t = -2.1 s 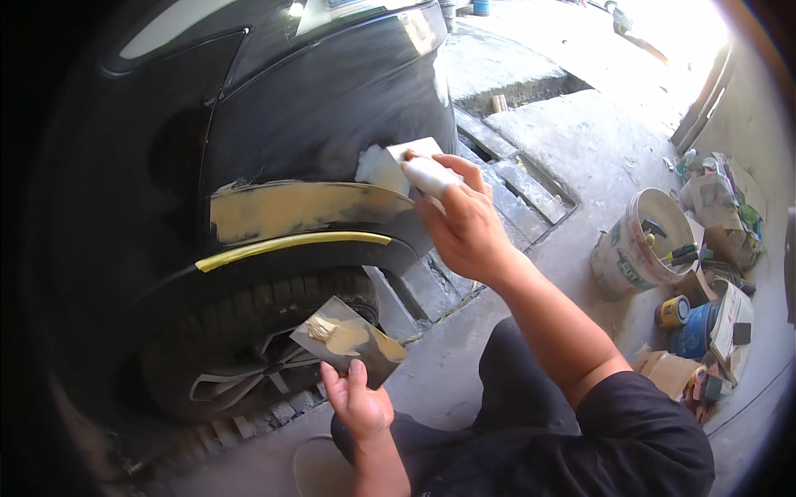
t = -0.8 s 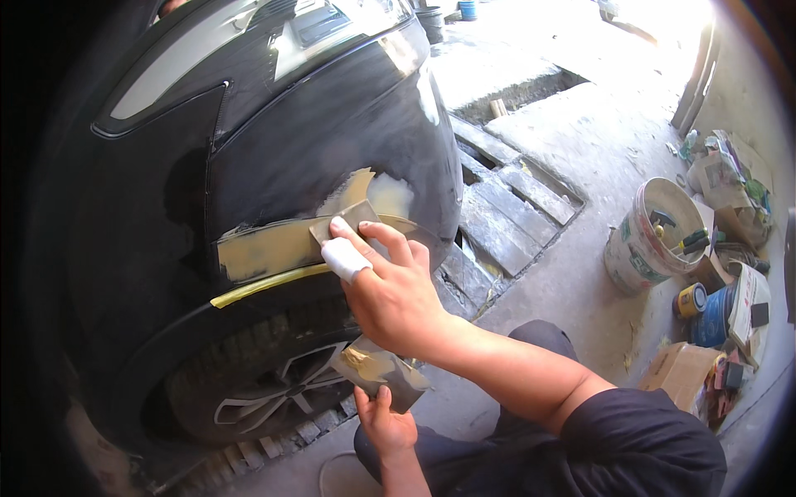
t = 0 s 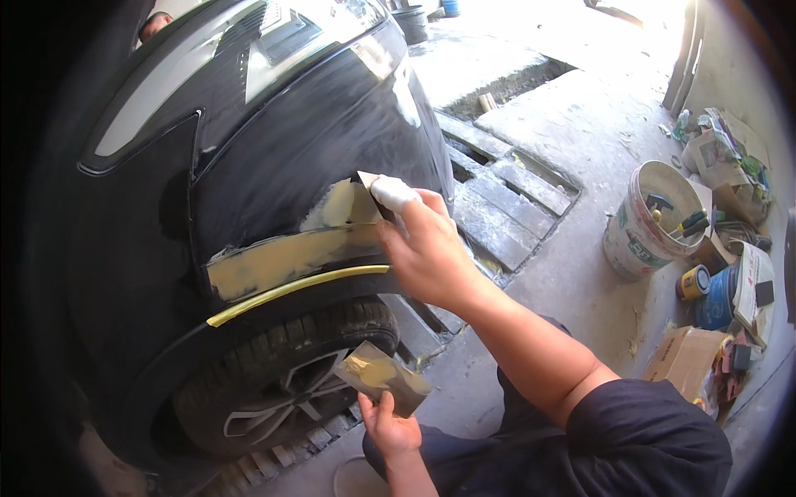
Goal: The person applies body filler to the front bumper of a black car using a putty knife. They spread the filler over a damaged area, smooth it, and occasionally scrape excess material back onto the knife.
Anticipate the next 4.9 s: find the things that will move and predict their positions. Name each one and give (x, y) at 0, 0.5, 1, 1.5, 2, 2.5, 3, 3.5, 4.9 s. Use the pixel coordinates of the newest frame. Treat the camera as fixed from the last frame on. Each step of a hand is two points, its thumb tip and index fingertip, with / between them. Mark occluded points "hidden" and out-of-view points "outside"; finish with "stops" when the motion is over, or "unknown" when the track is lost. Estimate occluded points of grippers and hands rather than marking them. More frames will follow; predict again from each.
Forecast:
metal putty spreader blade: (372, 188) (376, 182) (384, 203) (383, 207) (392, 210) (388, 189) (390, 179) (398, 182) (395, 236)
right hand: (384, 228)/(383, 201) (392, 219)/(389, 189) (394, 250)/(388, 210) (396, 249)/(392, 215) (406, 249)/(403, 219) (405, 228)/(401, 202) (406, 212)/(400, 187) (415, 216)/(407, 188) (394, 280)/(393, 249)

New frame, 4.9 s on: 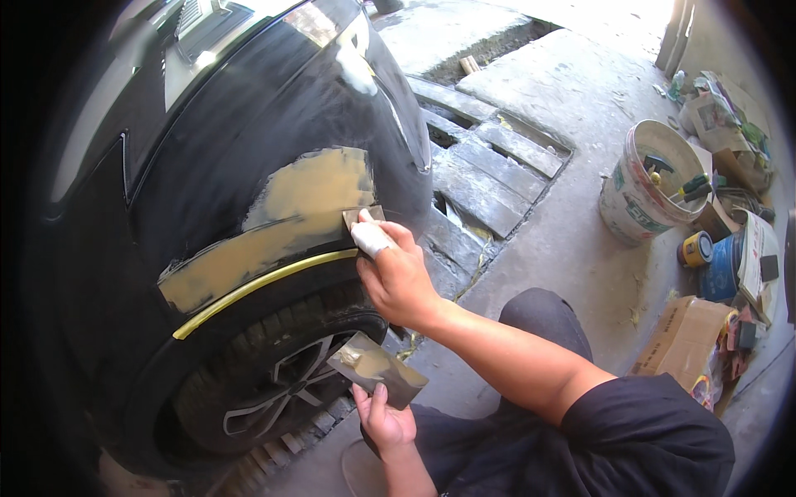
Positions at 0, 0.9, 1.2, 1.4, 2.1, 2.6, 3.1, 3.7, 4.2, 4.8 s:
metal putty spreader blade: (361, 217) (342, 217) (342, 160) (321, 212) (327, 224) (315, 219) (332, 189) (359, 212) (369, 221) (391, 285)
metal plate with body filler: (377, 369) (376, 370) (373, 371) (373, 371) (372, 371) (376, 371) (374, 374) (375, 367) (358, 367) (337, 367)
right hand: (364, 265)/(359, 231) (350, 262)/(339, 229) (356, 216)/(349, 179) (329, 267)/(314, 226) (348, 281)/(326, 242) (331, 274)/(314, 237) (350, 237)/(337, 199) (373, 259)/(360, 227) (385, 263)/(370, 229) (424, 325)/(396, 307)

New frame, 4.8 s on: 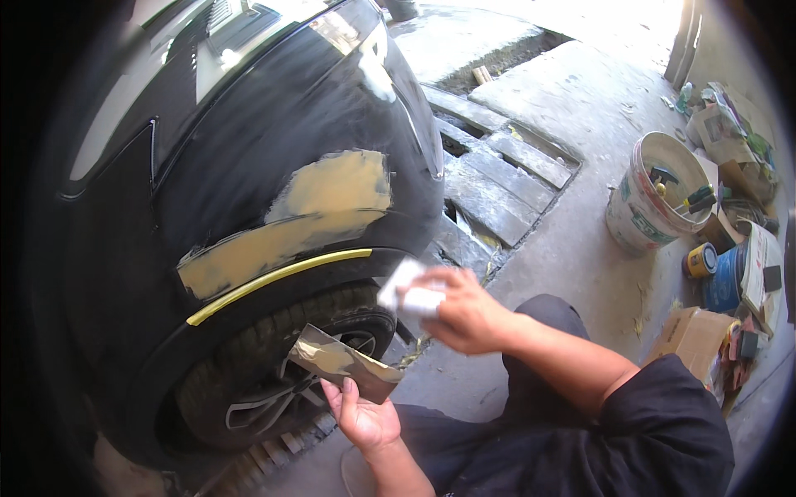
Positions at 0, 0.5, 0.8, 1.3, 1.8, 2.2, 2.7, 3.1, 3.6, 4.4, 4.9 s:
metal putty spreader blade: (402, 285) (365, 205) (405, 213) (381, 214) (353, 213) (365, 202) (384, 231) (421, 344) (496, 326) (513, 228) (509, 162)
metal plate with body filler: (345, 363) (355, 377) (359, 373) (361, 369) (363, 367) (367, 368) (371, 361) (359, 348) (404, 334) (422, 197) (461, 171)
left hand: (351, 381)/(325, 351) (359, 394)/(334, 367) (362, 390)/(338, 363) (365, 387)/(342, 360) (369, 385)/(344, 357) (369, 385)/(345, 356) (374, 380)/(352, 351) (360, 365)/(340, 339) (399, 352)/(393, 318) (442, 223)/(394, 192) (473, 211)/(465, 177)
right hand: (433, 325)/(406, 306) (395, 252)/(366, 241) (425, 253)/(399, 238) (401, 261)/(373, 244) (368, 267)/(353, 245) (378, 252)/(365, 222) (395, 267)/(389, 237) (453, 374)/(422, 352) (511, 316)/(491, 271) (524, 223)/(506, 183) (523, 157)/(498, 109)

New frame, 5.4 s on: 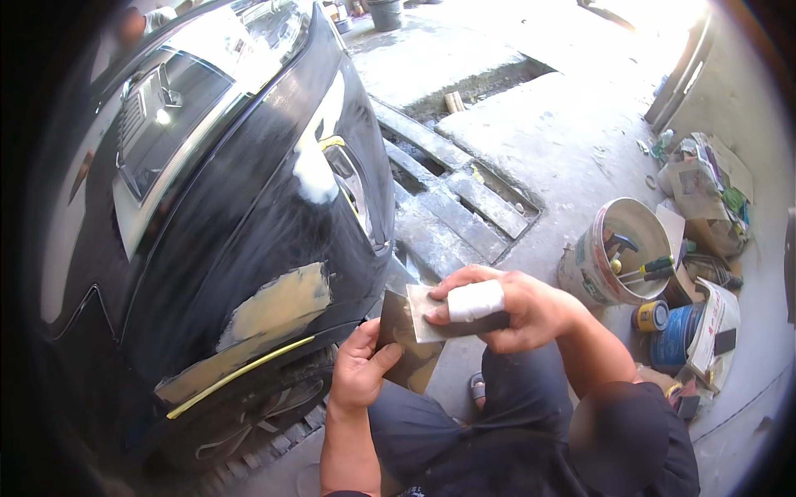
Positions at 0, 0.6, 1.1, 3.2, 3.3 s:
metal putty spreader blade: (435, 313) (446, 277) (458, 232) (293, 193) (295, 197)
metal plate with body filler: (408, 344) (407, 323) (371, 312) (312, 384) (311, 384)
left hand: (396, 347)/(397, 315) (403, 335)/(397, 303) (373, 337)/(354, 310) (325, 398)/(290, 382) (325, 397)/(290, 381)
right hand: (491, 331)/(436, 315) (466, 322)/(438, 309) (480, 280)/(467, 234) (337, 246)/(289, 232) (335, 251)/(287, 236)

